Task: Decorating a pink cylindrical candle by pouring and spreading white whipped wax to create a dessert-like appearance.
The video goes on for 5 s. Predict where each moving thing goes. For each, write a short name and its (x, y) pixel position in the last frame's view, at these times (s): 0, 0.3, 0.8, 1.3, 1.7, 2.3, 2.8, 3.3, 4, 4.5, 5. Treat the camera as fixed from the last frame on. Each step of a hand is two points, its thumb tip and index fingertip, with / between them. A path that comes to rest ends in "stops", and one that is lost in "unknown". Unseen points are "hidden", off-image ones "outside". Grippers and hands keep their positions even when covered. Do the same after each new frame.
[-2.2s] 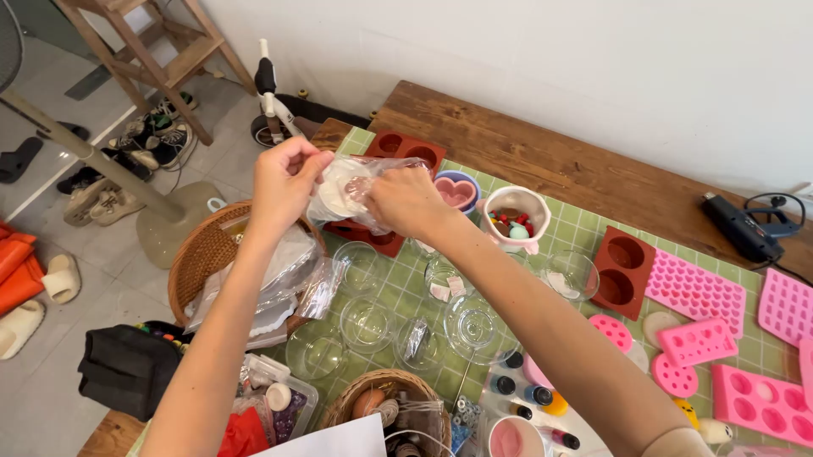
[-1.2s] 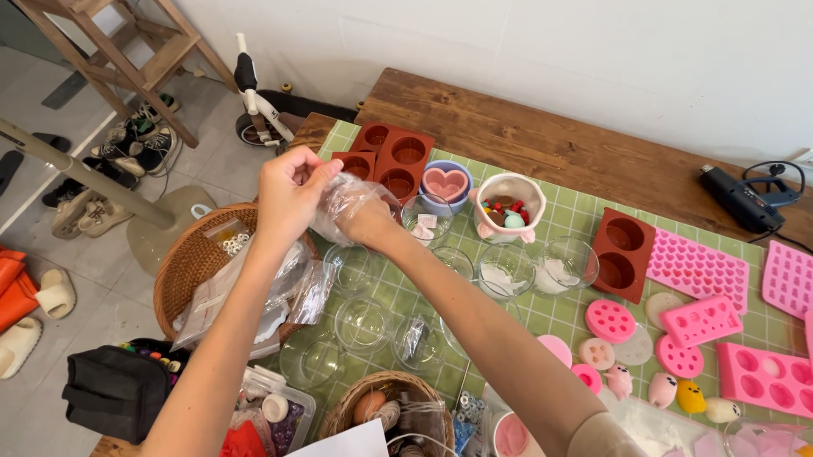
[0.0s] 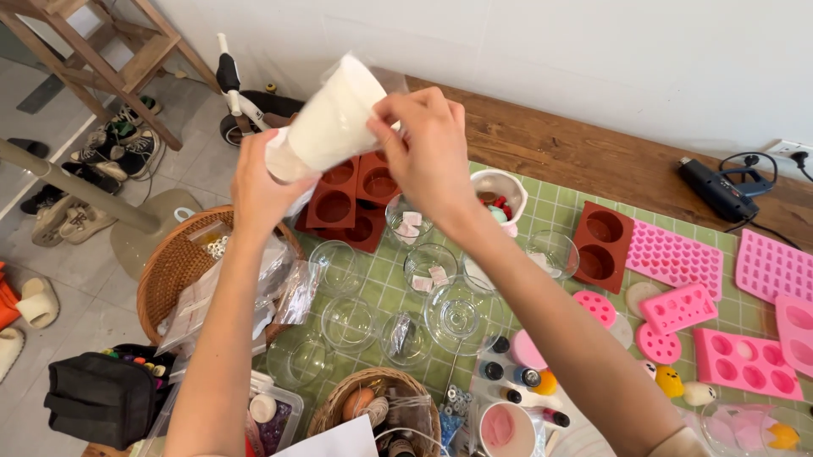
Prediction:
stack of paper cups in plastic sleeve: (286, 168) (275, 159) (256, 157) (243, 160) (338, 242) stops
empty white paper cup: (337, 117) (419, 61) (520, 160) (587, 180) (685, 229) (777, 441) outside outside outside outside outside
white and pink ceramic pot of wax decorations: (499, 201) (499, 201) (499, 201) (499, 201) (499, 201) (499, 185) (732, 197) outside outside outside outside
pink cylindrical candle: (528, 349) (528, 349) (528, 349) (528, 349) (528, 349) (528, 349) (528, 349) (528, 349) (528, 349) (528, 349) (541, 333)
left hand: (317, 182)/(279, 135) (263, 132)/(252, 139) (215, 126)/(203, 135) (219, 128)/(174, 121) (452, 178)/(441, 173) (463, 194)/(462, 194) (587, 160)/(592, 164) outside outside outside (541, 363)/(543, 309)
right hand: (372, 129)/(374, 121) (462, 76)/(452, 78) (557, 176)/(540, 164) (605, 204)/(594, 185) (699, 267)/(676, 244) outside/(749, 452) outside outside outside outside outside

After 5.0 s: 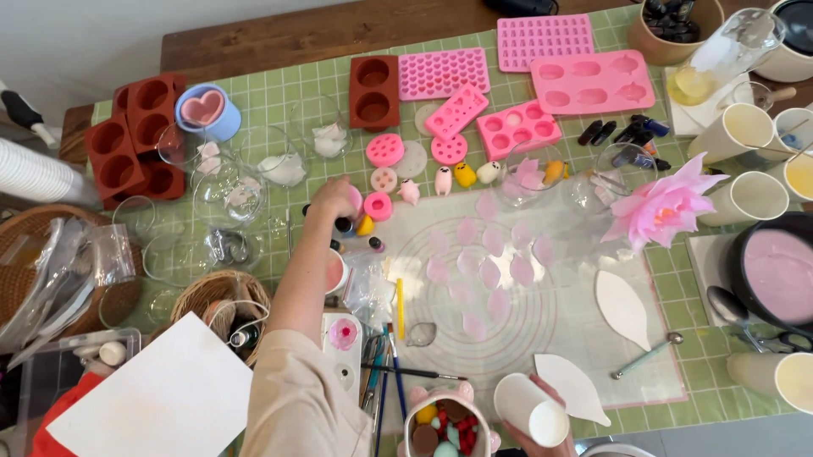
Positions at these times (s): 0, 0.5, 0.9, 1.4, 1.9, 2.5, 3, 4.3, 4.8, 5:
empty white paper cup: (531, 409) (508, 396) (525, 408) (565, 450) (572, 425) stops
pink cylindrical candle: (352, 201) (344, 178) (554, 427) outside (563, 449) (540, 438) (534, 442) (541, 444) (555, 441) (577, 444)
white leaf-shaped mold: (573, 387) (573, 387) (573, 387) (573, 387) (573, 387) (551, 379) (570, 335) (594, 327) stops
teal ball-tipped sculpting tool: (647, 355) (647, 355) (647, 355) (647, 355) (647, 355) (647, 355) (647, 355) (647, 355) outside (643, 452)
left hand: (354, 223)/(347, 180) (350, 203)/(330, 154) (556, 455)/(552, 376) outside outside/(536, 424) (557, 456)/(512, 437) (551, 456)/(506, 443) (555, 456)/(513, 442) (570, 452)/(527, 437) (589, 454)/(548, 437)
right hand: (511, 411)/(538, 369) (503, 409)/(519, 361) (528, 437)/(530, 387) outside/(562, 425) outside/(599, 433) (583, 435)/(578, 424) (623, 365)/(613, 360) (593, 352)/(596, 343) (615, 416)/(614, 399) (619, 419)/(619, 408)

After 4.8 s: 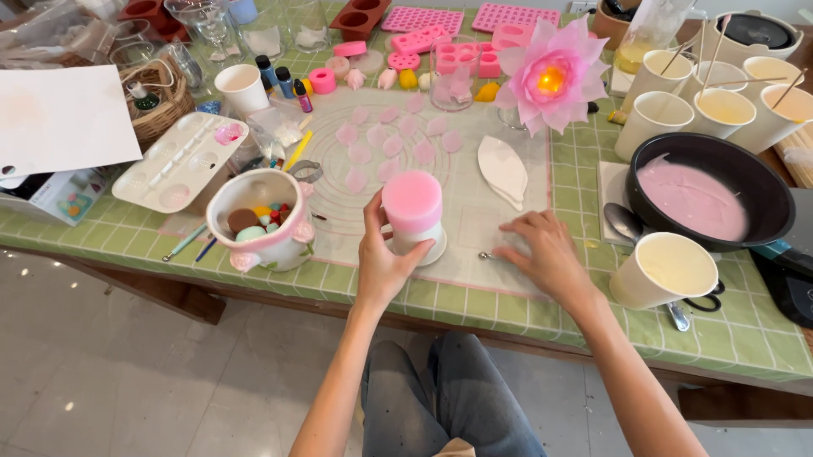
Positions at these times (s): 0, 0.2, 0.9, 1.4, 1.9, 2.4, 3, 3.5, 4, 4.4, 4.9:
pink cylindrical candle: (413, 202) (434, 204) (461, 204) (453, 200) stops
teal ball-tipped sculpting tool: (514, 259) (513, 258) (526, 204) stops
paper cup of white whipped wax: (664, 270) (664, 270) (664, 270) (664, 270) (664, 270) (643, 254) (651, 258) stops
left hand: (431, 243)/(384, 190) (451, 245)/(405, 189) (476, 234)/(423, 171) (469, 238)/(426, 173) (631, 261)/(647, 220) (577, 240)/(574, 219) (588, 210)/(586, 189) (637, 177)/(638, 157) (632, 187)/(631, 172) (636, 195)/(634, 179) (799, 256)/outside
right hand: (501, 246)/(505, 229) (509, 264)/(512, 254) (484, 237)/(489, 191) (488, 236)/(502, 189) (577, 287)/(575, 238) (613, 294)/(676, 253) (752, 288)/(755, 251) (808, 176)/outside outside outside outside

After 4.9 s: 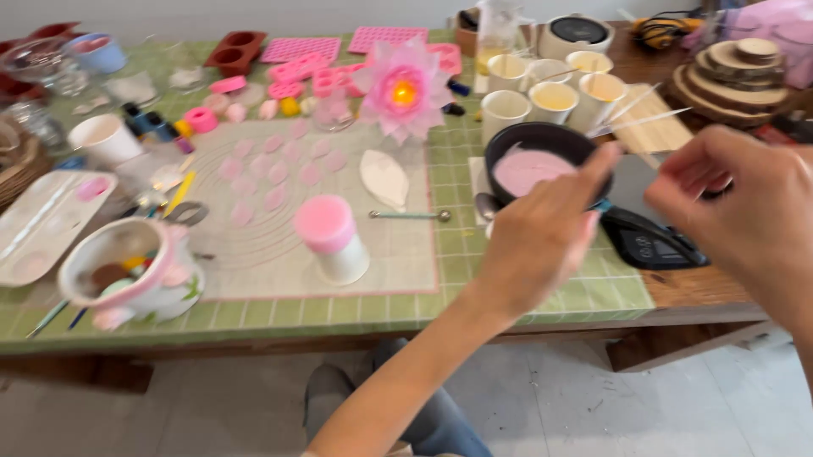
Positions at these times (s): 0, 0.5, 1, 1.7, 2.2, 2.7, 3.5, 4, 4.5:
paper cup of white whipped wax: (523, 242) (523, 242) (516, 242) (468, 195) (392, 150) (374, 157) (355, 168) (348, 176) (346, 170)
wooden skewer: hidden (155, 232) (272, 207) (243, 285) (240, 223) (268, 208) (190, 239) (299, 211) (289, 220)
left hand: (593, 220)/(605, 152) (206, 223)/(225, 218) (334, 248)/(290, 212) (243, 216)/(223, 241) (244, 202)/(249, 212) (304, 227)/(275, 220) (152, 242)/(187, 243) (307, 226)/(294, 213) (299, 242)/(286, 228)
right hand: (651, 174)/(673, 171) (547, 271)/(600, 224) (493, 281)/(541, 222) (451, 230)/(479, 170) (403, 183)/(393, 112) (390, 191)/(368, 125) (385, 181)/(340, 137) (372, 193)/(331, 147) (368, 187)/(330, 143)

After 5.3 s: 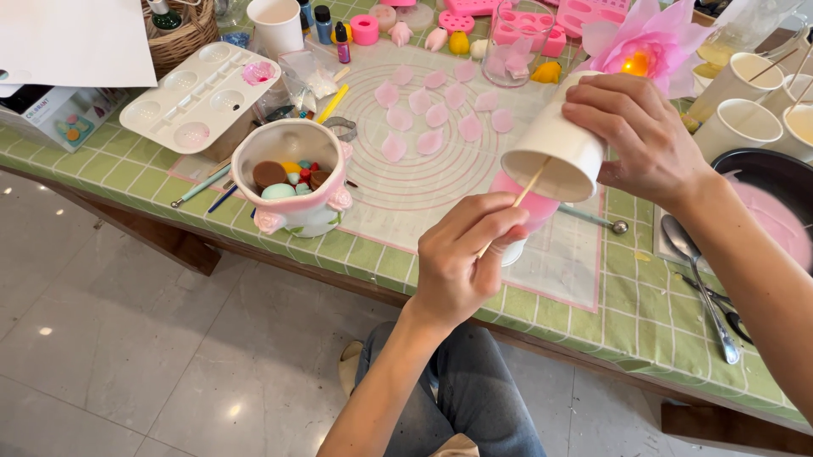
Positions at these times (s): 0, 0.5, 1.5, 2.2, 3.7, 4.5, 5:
paper cup of white whipped wax: (561, 142) (566, 132) (565, 141) (554, 122) (560, 119) (565, 118) (560, 124)
wooden skewer: (514, 206) (495, 211) (486, 222) (466, 200) (482, 199) (499, 195) (507, 185)
left hand: (519, 227)/(520, 213) (491, 232)/(499, 217) (472, 245)/(484, 226) (441, 225)/(455, 209) (452, 246)/(457, 224) (451, 260)/(469, 227) (475, 217)/(485, 197)
right hand: (571, 151)/(572, 104) (569, 131)/(574, 104) (573, 104)/(592, 100) (569, 139)/(588, 85) (592, 45)/(540, 67) (584, 43)/(546, 63) (575, 52)/(536, 63)

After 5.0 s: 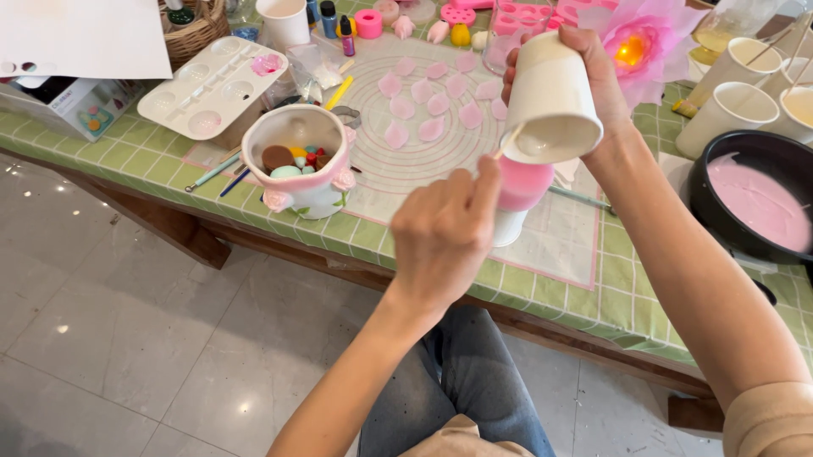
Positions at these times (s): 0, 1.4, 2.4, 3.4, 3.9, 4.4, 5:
paper cup of white whipped wax: (553, 100) (542, 103) (556, 100) (545, 104) (546, 100) (542, 91) (561, 82)
wooden skewer: (498, 154) (479, 198) (481, 199) (479, 187) (491, 178) (500, 153) (507, 148)
left hand: (468, 186)/(477, 165) (441, 237)/(447, 216) (434, 244)/(435, 231) (453, 218)/(456, 202) (458, 220)/(463, 198) (471, 217)/(477, 179) (481, 190)/(486, 176)
right hand: (564, 29)/(528, 42) (572, 38)/(542, 15) (583, 38)/(552, 17) (576, 35)/(537, 21) (573, 30)/(530, 25) (578, 13)/(531, 28) (599, 1)/(547, 12)

